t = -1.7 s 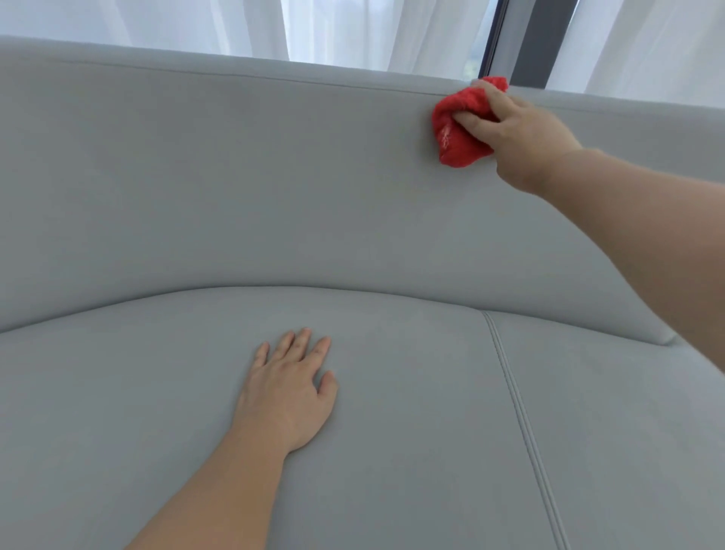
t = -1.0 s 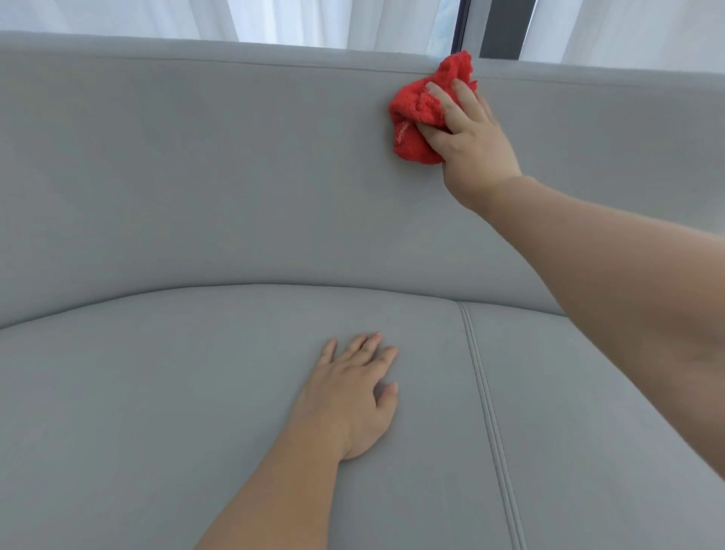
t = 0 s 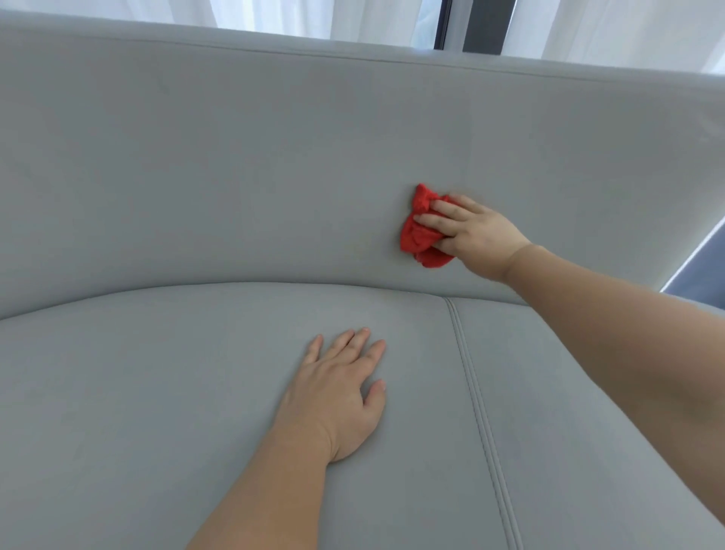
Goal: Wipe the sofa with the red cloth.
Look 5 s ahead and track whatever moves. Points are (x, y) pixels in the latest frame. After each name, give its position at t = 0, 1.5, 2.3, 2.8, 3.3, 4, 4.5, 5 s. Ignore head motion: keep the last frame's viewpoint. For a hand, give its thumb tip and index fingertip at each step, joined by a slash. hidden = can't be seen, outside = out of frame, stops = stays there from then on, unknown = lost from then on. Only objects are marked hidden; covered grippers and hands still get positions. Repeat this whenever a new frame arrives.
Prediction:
red cloth: (427, 227) (465, 267) (554, 146) (573, 122) (551, 210) (596, 214) (666, 141) (604, 281)
left hand: (382, 372)/(385, 327) (476, 371)/(470, 330) (470, 372)/(470, 332) (473, 370)/(468, 337) (554, 379)/(539, 336) (565, 383)/(542, 334) stops
right hand: (448, 249)/(445, 254) (483, 287)/(481, 294) (586, 174)/(556, 173) (603, 154)/(564, 139) (575, 241)/(548, 238) (624, 236)/(599, 240) (692, 172)/(648, 158) (631, 305)/(617, 310)

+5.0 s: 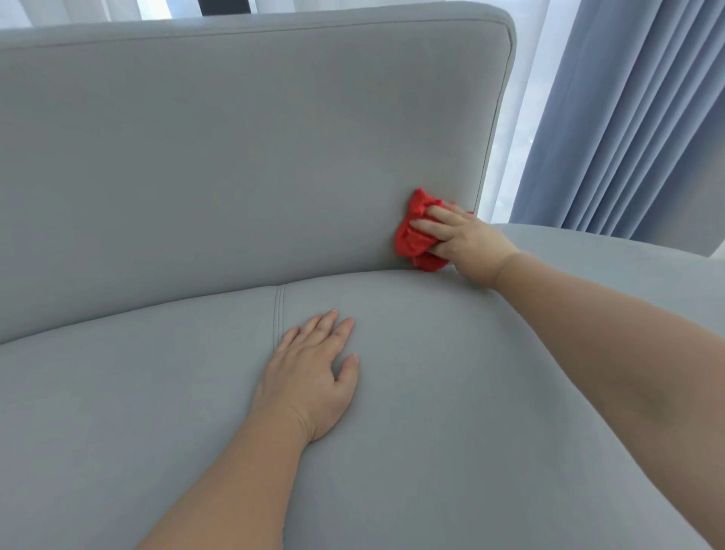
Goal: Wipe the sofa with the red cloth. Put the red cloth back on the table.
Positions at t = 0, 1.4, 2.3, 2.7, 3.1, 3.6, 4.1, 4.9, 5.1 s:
red cloth: (421, 231) (579, 318) hidden hidden hidden hidden hidden hidden hidden
right hand: (444, 249)/(442, 255) (626, 344)/(570, 342) unknown

